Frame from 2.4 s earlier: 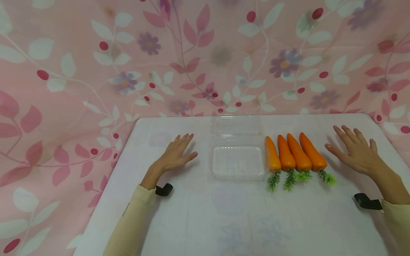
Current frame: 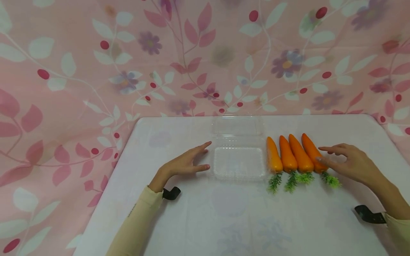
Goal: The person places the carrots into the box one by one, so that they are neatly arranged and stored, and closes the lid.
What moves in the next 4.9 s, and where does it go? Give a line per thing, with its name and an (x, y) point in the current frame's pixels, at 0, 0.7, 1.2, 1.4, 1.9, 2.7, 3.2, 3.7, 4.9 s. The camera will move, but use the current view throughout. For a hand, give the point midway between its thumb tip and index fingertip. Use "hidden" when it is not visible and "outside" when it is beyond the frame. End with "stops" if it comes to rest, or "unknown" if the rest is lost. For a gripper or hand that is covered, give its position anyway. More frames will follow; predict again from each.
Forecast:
orange toy carrot with green leaves: (315, 155) (314, 154) (317, 153) (318, 153) (322, 154) (329, 153) (333, 155) (333, 154) (333, 159)
right hand: (321, 157) (320, 159) (326, 159) (328, 159) (333, 159) (342, 158) (345, 157) (346, 155) (341, 151)

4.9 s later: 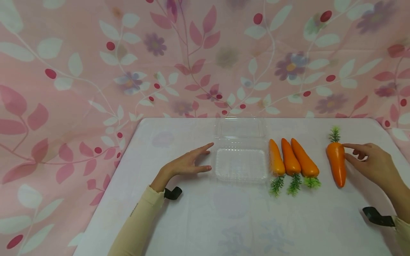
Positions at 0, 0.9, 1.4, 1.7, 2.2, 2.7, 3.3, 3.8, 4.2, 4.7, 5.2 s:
orange toy carrot with green leaves: (337, 162) (349, 162) (347, 162) (345, 159) (335, 155) (318, 151) (298, 146) (282, 146) (270, 149) (260, 153) (251, 156)
right hand: (345, 155) (344, 158) (342, 158) (341, 156) (328, 152) (311, 149) (292, 143) (276, 146) (263, 149) (250, 150) (241, 155)

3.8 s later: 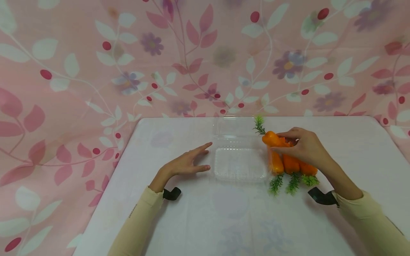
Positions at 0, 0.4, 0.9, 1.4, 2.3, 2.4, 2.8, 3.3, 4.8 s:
orange toy carrot with green leaves: (281, 145) (269, 148) (258, 152) (249, 156) (242, 165) (242, 166) (241, 169) (241, 172) (242, 173)
right hand: (274, 145) (261, 148) (249, 149) (239, 155) (232, 165) (231, 166) (230, 170) (231, 173) (264, 150)

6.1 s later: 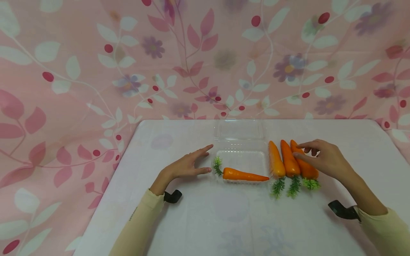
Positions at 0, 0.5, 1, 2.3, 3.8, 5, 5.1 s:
orange toy carrot with green leaves: (305, 162) (305, 162) (304, 161) (310, 162) (319, 161) (316, 165) (316, 166)
right hand: (296, 154) (300, 158) (303, 161) (310, 164) (325, 161) (322, 161) (321, 160)

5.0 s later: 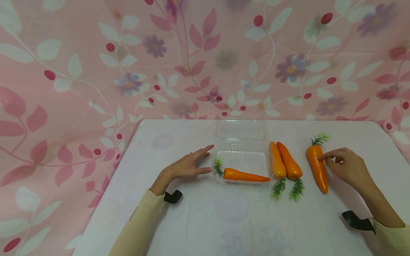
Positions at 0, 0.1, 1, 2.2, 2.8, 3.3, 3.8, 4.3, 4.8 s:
orange toy carrot with green leaves: (318, 166) (317, 167) (317, 167) (317, 166) (319, 165) (320, 160) (314, 157) (305, 155) (293, 153)
right hand: (323, 162) (323, 161) (318, 161) (315, 166) (317, 164) (317, 160) (311, 157) (302, 155) (290, 154)

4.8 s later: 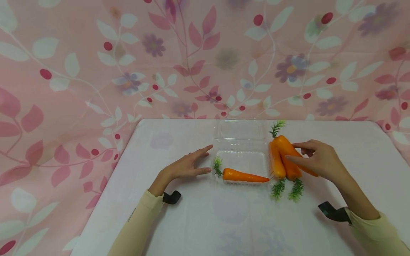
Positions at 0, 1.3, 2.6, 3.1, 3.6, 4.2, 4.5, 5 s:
orange toy carrot with green leaves: (293, 154) (261, 156) (244, 163) (243, 165) stops
right hand: (290, 155) (256, 155) (239, 165) (237, 167) (238, 168) (240, 164) (245, 161) (256, 155)

